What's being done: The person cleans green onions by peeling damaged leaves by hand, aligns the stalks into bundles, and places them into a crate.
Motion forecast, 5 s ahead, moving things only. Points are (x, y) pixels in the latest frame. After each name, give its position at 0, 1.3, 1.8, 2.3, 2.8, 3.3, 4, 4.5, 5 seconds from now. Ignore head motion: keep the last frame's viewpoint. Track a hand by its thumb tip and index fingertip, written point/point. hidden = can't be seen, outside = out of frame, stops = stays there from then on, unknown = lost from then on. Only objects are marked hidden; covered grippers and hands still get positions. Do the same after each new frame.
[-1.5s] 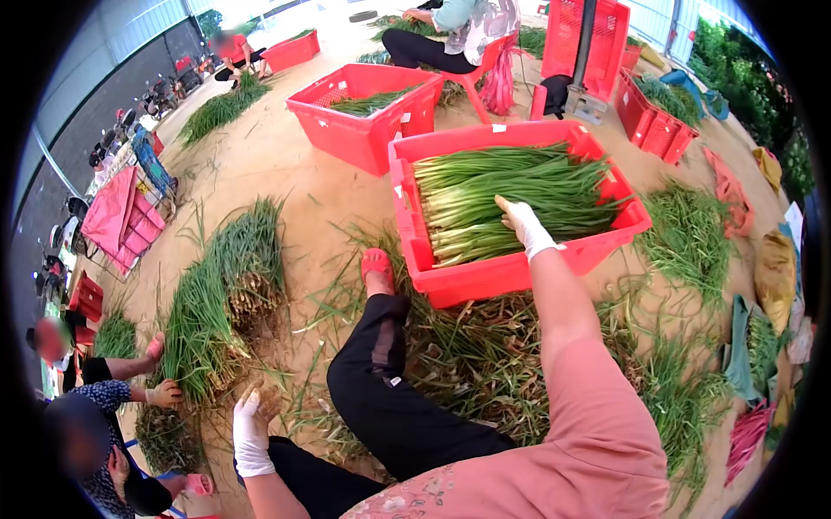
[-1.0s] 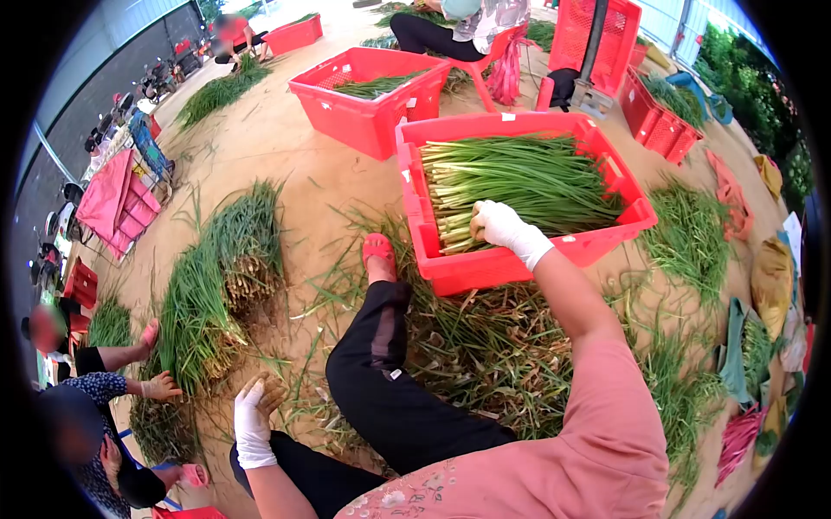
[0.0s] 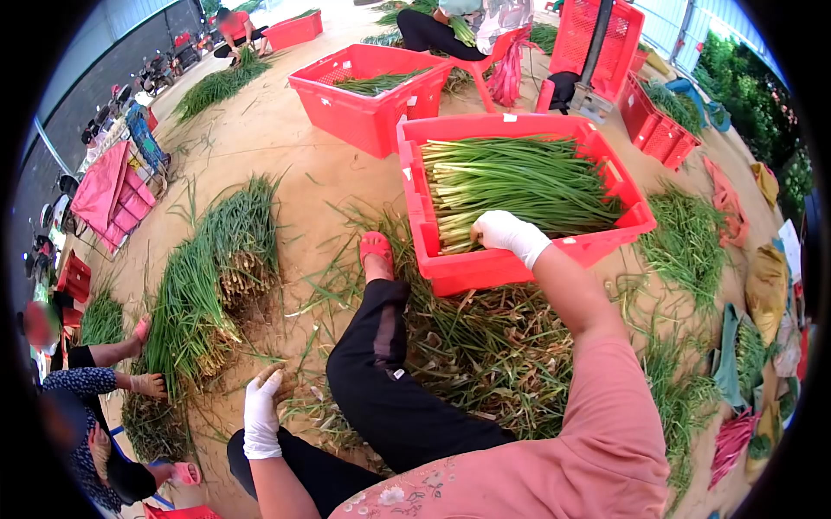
small bunch of peeled green onions: hidden hidden (520, 193) (519, 209) stops
left hand: (275, 373)/(280, 366) (283, 390)/(282, 383) (305, 384)/(300, 374) (477, 214)/(477, 217) (472, 212)/(476, 216) (417, 204)/(424, 201) (469, 203)/(472, 201) stops
right hand: (487, 239)/(474, 241) (477, 175)/(472, 153) (483, 196)/(485, 191) (491, 213)/(490, 205) stops

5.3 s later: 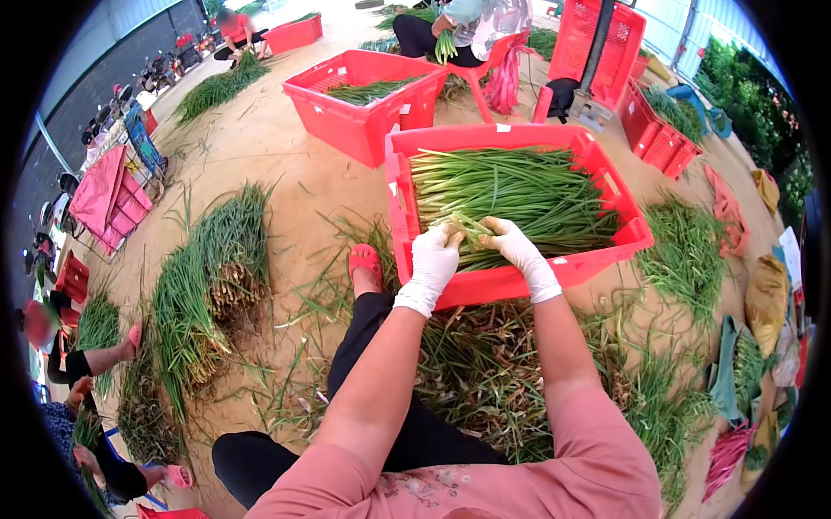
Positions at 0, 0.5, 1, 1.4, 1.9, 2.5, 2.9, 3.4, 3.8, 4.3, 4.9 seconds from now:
small bunch of peeled green onions: (506, 237) (526, 214) (486, 211) hidden hidden hidden hidden hidden hidden hidden hidden
long-leaved green onion: hidden hidden hidden hidden hidden (498, 202) (484, 321) (415, 312) (400, 305) (281, 305) (537, 213)
left hand: (461, 235)/(460, 226) (304, 224)/(310, 221) (250, 396)/(246, 398) (268, 394)/(262, 392) (266, 395)/(260, 392) (259, 396)/(254, 390) (462, 338)/(482, 346) (426, 342)/(440, 334) (426, 366)/(437, 353) (357, 352)/(367, 340) (285, 391)/(283, 370)
right hand: (477, 239)/(473, 229) (489, 220)/(486, 208) (442, 221)/(437, 210) (437, 220)/(441, 215) (441, 227)/(441, 225) (458, 196)/(458, 195) (458, 388)/(461, 385) (502, 429)/(507, 420) (444, 384)/(437, 375) (492, 432)/(496, 413) (518, 213)/(518, 217)

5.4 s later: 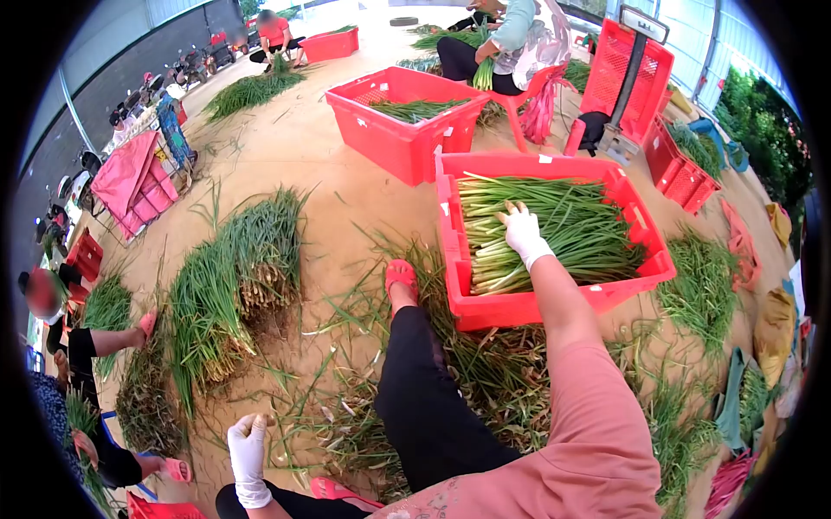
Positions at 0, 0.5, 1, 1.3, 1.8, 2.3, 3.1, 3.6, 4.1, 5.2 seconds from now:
large bunch of green onions: hidden hidden hidden hidden (225, 301) (225, 301) (223, 301) (202, 297) (147, 360) (341, 388)
left hand: (262, 417)/(266, 417) (273, 432)/(274, 432) (299, 439)/(296, 435) (303, 446)/(299, 437) (314, 455)/(305, 456) (252, 339)/(225, 351) (250, 325)/(228, 336) (220, 324)/(218, 324) (171, 395)/(173, 386) (375, 450)/(293, 427)
right hand: (510, 227)/(497, 215) (499, 228)/(504, 215) (496, 246)/(500, 241) (500, 260)/(505, 241) (488, 275)/(491, 270) (494, 275)/(498, 273) (498, 276)/(498, 278) (491, 276)/(491, 277) (415, 289)/(416, 278) (337, 396)/(326, 394)

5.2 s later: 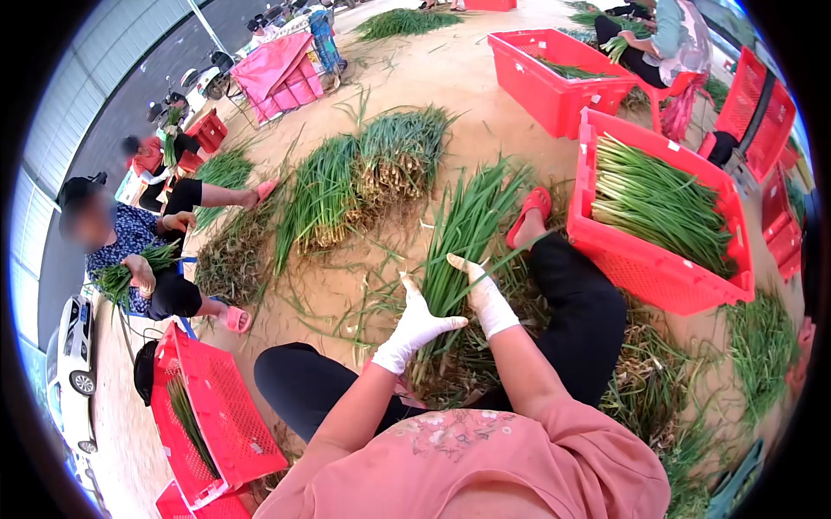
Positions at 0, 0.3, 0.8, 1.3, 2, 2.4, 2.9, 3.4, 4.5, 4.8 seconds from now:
large bunch of green onions: (457, 253) (418, 231) (394, 280) (319, 269) (337, 266) (312, 276) (331, 276) (338, 268) (323, 287) (318, 288)
left hand: (461, 320)/(397, 275) (417, 268)/(411, 261) (407, 291)/(397, 275) (345, 267)/(333, 261) (368, 278)/(357, 267) (288, 255)/(296, 254) (332, 262)/(339, 261) (349, 264)/(347, 253) (273, 271)/(279, 270) (264, 279)/(274, 277)
right hand: (451, 257)/(440, 256) (418, 268)/(413, 254) (388, 304)/(390, 270) (479, 300)/(480, 287) (404, 300)/(409, 264) (443, 298)/(438, 263) (367, 303)/(383, 263) (391, 294)/(393, 258) (549, 238)/(539, 239) (475, 266)/(477, 254)

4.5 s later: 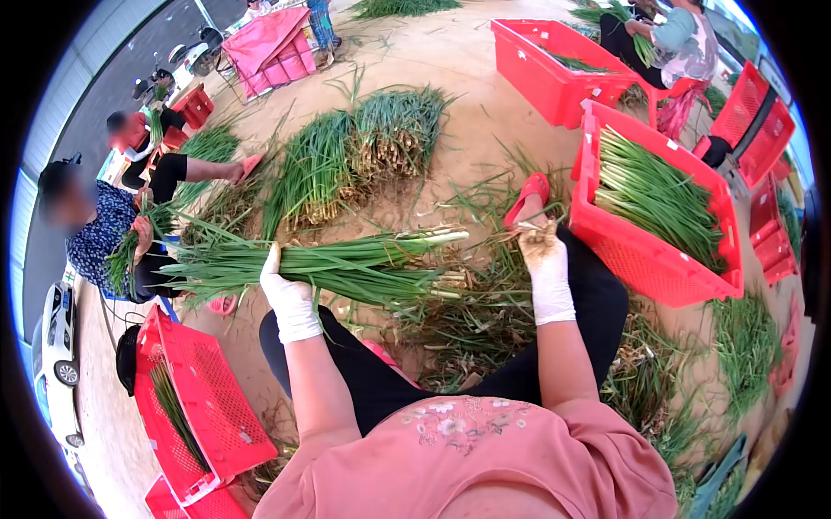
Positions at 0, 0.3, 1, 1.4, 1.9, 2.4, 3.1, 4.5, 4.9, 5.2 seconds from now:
large bunch of green onions: (325, 263) (319, 265) (335, 273) (329, 271) (327, 270) (328, 274) (319, 277) (301, 280) (314, 276) (312, 276)
left hand: (271, 246)/(278, 244) (261, 255)/(272, 253) (290, 248)/(300, 248) (284, 252)/(291, 251) (282, 253)/(290, 250) (280, 253)/(283, 254) (271, 255)/(276, 255) (271, 278)/(267, 269) (297, 286)/(291, 270) (291, 284)/(287, 269)
right hand: (557, 221)/(548, 223) (486, 245)/(488, 233) (466, 256)/(463, 253) (500, 234)/(499, 233) (440, 253)/(435, 257) (472, 264)/(473, 274) (442, 270)/(448, 257) (452, 259)/(448, 267) (457, 255)/(449, 256) (457, 258)/(453, 259)

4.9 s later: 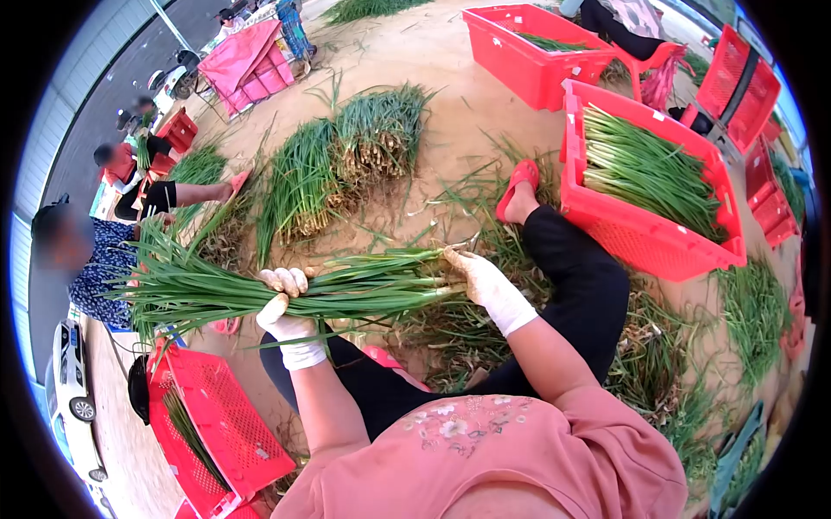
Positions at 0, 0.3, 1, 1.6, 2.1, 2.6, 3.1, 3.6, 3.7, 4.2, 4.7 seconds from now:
large bunch of green onions: (301, 292) (299, 292) (270, 315) (275, 315) (277, 319) (280, 315) (279, 317) (282, 317) (279, 320) (284, 324) (288, 319)
left hand: (285, 303)/(278, 288) (280, 302)/(275, 288) (233, 333)/(228, 323) (253, 331)/(247, 318) (247, 339)/(241, 325) (253, 336)/(245, 324) (248, 338)/(241, 326) (251, 337)/(242, 325) (244, 341)/(236, 329) (242, 346)/(234, 336) (256, 342)/(249, 333)
right hand: (447, 253)/(439, 255) (447, 256)/(443, 257) (440, 270)/(444, 262) (454, 281)/(461, 276) (411, 297)/(412, 299) (494, 262)/(500, 267) (427, 306)/(423, 293) (459, 314)/(457, 306) (485, 292)/(487, 288) (416, 310)/(422, 296) (444, 264)/(435, 273)

